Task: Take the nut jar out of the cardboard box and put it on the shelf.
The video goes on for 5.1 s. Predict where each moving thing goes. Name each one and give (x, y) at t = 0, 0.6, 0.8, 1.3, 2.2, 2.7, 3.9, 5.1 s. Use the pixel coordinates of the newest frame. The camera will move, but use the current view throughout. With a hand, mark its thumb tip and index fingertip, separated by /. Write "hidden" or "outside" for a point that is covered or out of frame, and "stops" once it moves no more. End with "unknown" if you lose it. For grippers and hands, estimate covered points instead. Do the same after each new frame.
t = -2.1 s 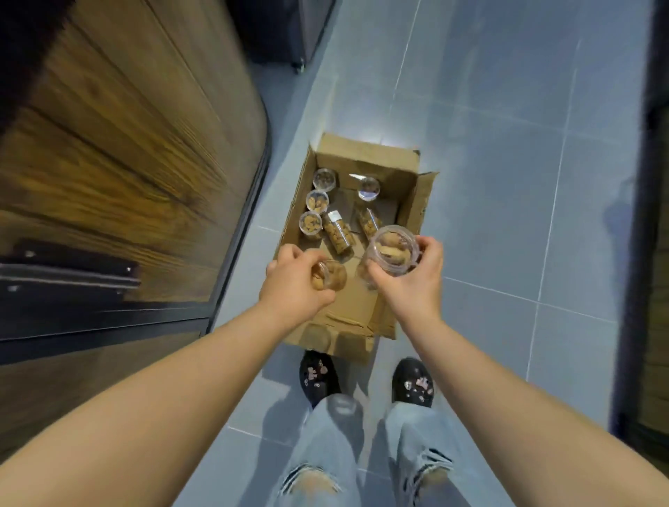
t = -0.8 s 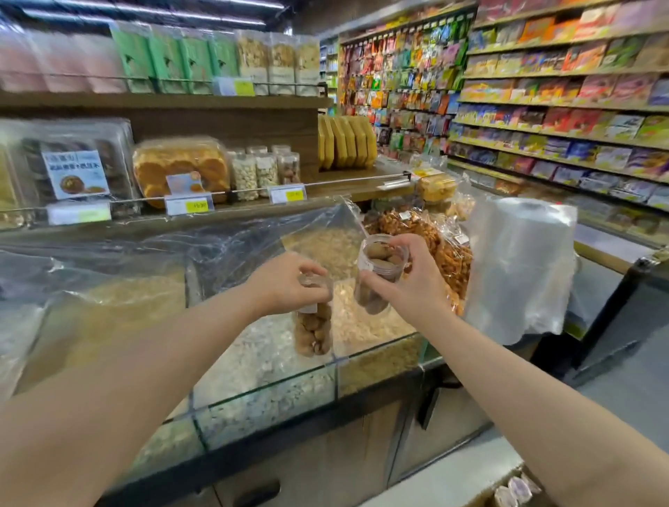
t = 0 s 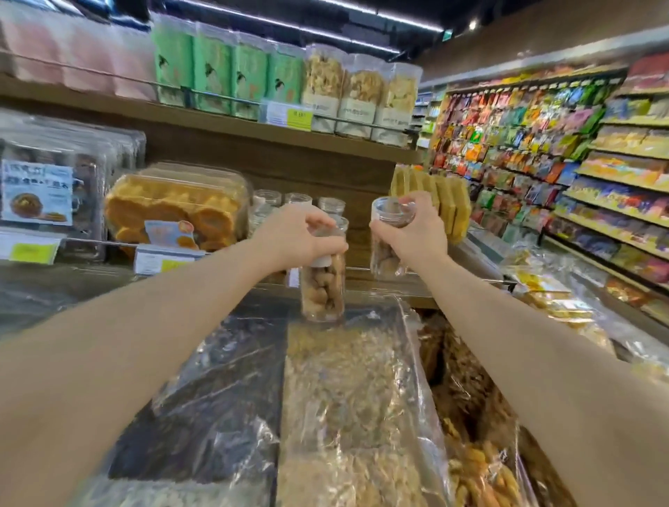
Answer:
clear jar of round brown nuts: (323, 272) (336, 256) (346, 249) (368, 237) (361, 246) stops
clear jar of brown nuts: (390, 237) (355, 215) stops
left hand: (349, 243)/(342, 225) (356, 238)/(358, 223) (365, 230)/(367, 217) (381, 233)/(389, 217) (401, 326)/(400, 327) outside outside outside
right hand: (371, 221)/(399, 201) (347, 217)/(360, 204) (351, 222)/(366, 199) (403, 226)/(409, 211) (416, 234)/(419, 225) outside unknown

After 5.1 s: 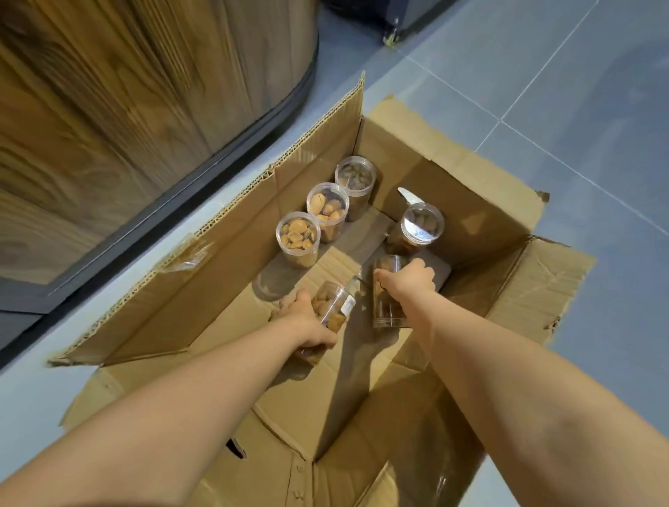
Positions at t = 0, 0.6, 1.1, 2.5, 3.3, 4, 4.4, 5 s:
clear jar of tan nuts with white sticker: (325, 319) (318, 329) (307, 357) hidden hidden hidden hidden hidden
clear jar of tan nuts: (390, 293) (380, 305) (464, 294) hidden hidden hidden hidden hidden
left hand: (338, 340)/(305, 290) (337, 331)/(312, 285) (364, 410)/(337, 262) unknown
right hand: (376, 267)/(410, 267) (366, 319)/(404, 293) (447, 305)/(503, 249) unknown

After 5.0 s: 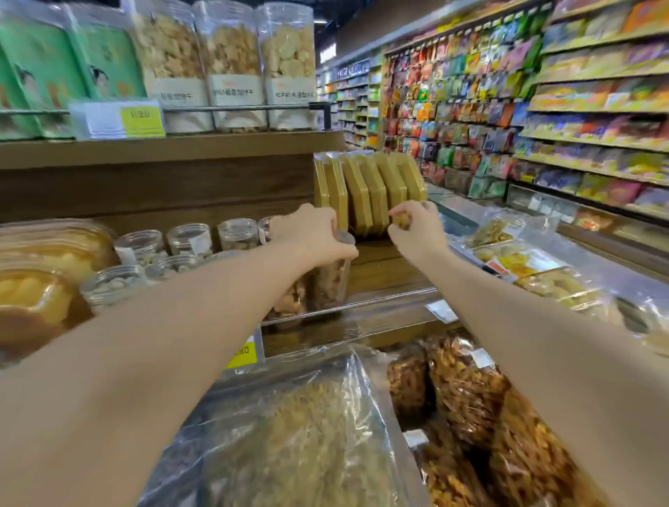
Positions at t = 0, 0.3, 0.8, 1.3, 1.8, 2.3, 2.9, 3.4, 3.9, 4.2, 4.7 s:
left hand: (361, 246)/(335, 231) (368, 249)/(333, 236) outside unknown
right hand: (391, 224)/(390, 211) (389, 219)/(388, 205) (356, 350)/(370, 331) unknown

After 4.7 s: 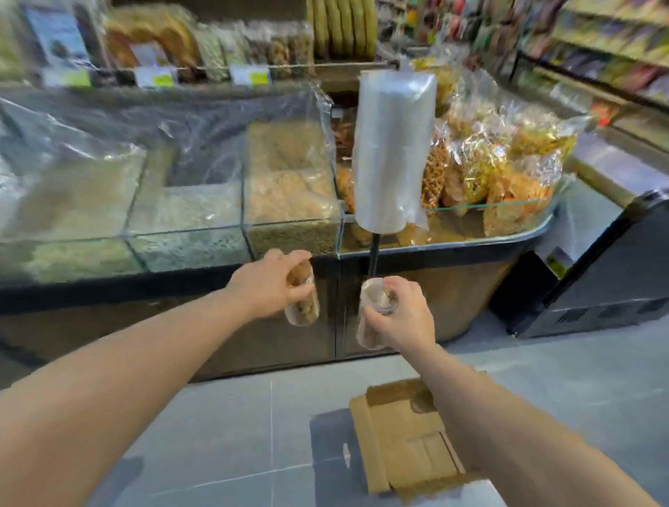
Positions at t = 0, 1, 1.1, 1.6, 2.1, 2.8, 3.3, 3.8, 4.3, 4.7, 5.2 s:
clear jar of golden nuts: (301, 293) (218, 105) (222, 94) (263, 60) (295, 48) (323, 36) (328, 60) (331, 50) stops
clear jar of dark nuts with shiny lid: (375, 313) (262, 99) (266, 88) (285, 38) (321, 18) hidden hidden (302, 8) hidden hidden hidden
left hand: (316, 282)/(311, 250) (227, 74)/(218, 57) (230, 57)/(223, 46) (268, 19)/(266, 16) (302, 4)/(299, 4) (329, 1)/outside (327, 37)/(337, 29) (321, 41)/(324, 41) (288, 155)/(287, 155) (313, 267)/(319, 265) (386, 375)/(394, 374)
right hand: (362, 306)/(381, 281) (253, 93)/(270, 79) (258, 82)/(275, 68) (283, 28)/(300, 19) (317, 11)/(329, 3) (342, 21)/(349, 11) (358, 25)/(364, 15) (336, 2)/outside (278, 73)/(280, 62) (333, 201)/(335, 192) (463, 364)/(474, 360)

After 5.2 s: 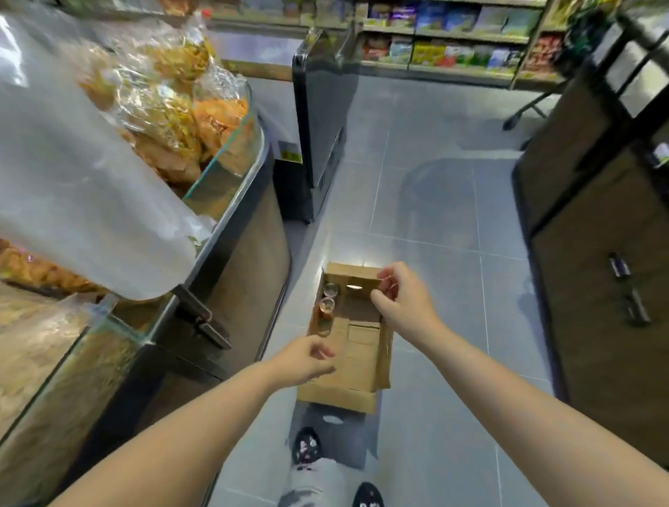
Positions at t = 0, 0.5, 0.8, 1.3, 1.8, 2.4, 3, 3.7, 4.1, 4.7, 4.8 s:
clear jar of almond-shaped nuts: (327, 306) (327, 306) (327, 306) (327, 306) (332, 315) (342, 298) (335, 265) outside outside outside outside
clear jar of small dark nuts: (331, 291) (331, 291) (331, 291) (331, 291) (331, 294) (360, 275) (388, 233) outside outside outside outside
left hand: (337, 366)/(336, 356) (338, 290)/(335, 288) (339, 296)/(333, 288) (333, 314)/(327, 295) (337, 319)/(329, 305) (350, 300)/(337, 289) (357, 254)/(320, 224) unknown
right hand: (373, 291)/(374, 280) (362, 265)/(360, 256) (353, 286)/(349, 274) (344, 300)/(330, 287) (337, 302)/(332, 295) (358, 284)/(358, 271) (376, 231)/(380, 206) unknown

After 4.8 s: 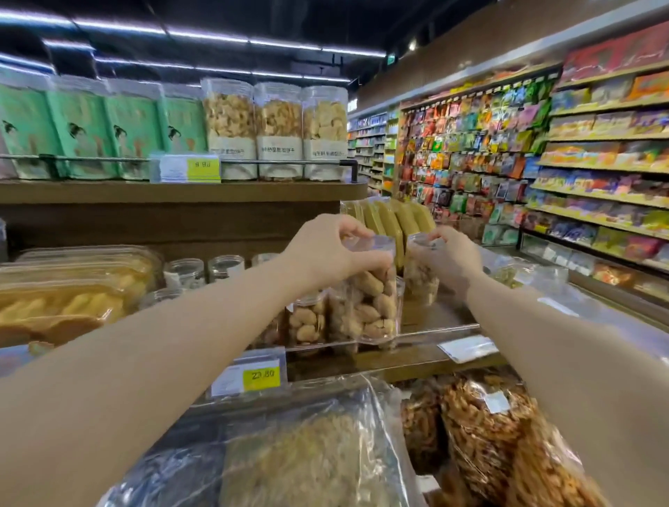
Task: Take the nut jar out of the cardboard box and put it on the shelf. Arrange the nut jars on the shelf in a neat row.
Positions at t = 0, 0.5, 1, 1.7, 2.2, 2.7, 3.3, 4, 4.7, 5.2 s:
clear jar of almond-shaped nuts: (371, 290) (385, 294) (426, 289) (411, 326) hidden hidden hidden hidden hidden hidden
clear jar of small dark nuts: (421, 270) hidden hidden hidden (381, 262) stops
clear jar of pistachios: (170, 318) (170, 318) (170, 318) (170, 318) (179, 325) (185, 332) (183, 334) (186, 333) (178, 333) (188, 328)
clear jar of pale nuts with white sticker: (185, 274) (185, 274) (185, 274) (185, 274) (185, 274) (174, 272) stops
clear jar of pale nuts with white sticker: (227, 269) (227, 269) (227, 269) (227, 269) (227, 269) (227, 269) (227, 269) (222, 271) (209, 273) hidden
left hand: (392, 256)/(377, 237) (405, 267)/(394, 252) (452, 278)/(434, 259) (308, 318)/(309, 292) (159, 348)/(165, 311) (150, 320)/(165, 306) (161, 314)/(167, 306) (170, 300)/(179, 303) (149, 305)/(168, 289) (117, 426)/(140, 369)
right hand: (411, 243)/(424, 243) (393, 264)/(393, 250) (467, 258)/(469, 247) (364, 265)/(364, 253) (205, 267)/(207, 251) (165, 274)/(181, 263) (211, 254)/(209, 242) (212, 273)/(221, 256) (194, 268)/(200, 260) (147, 314)/(158, 297)

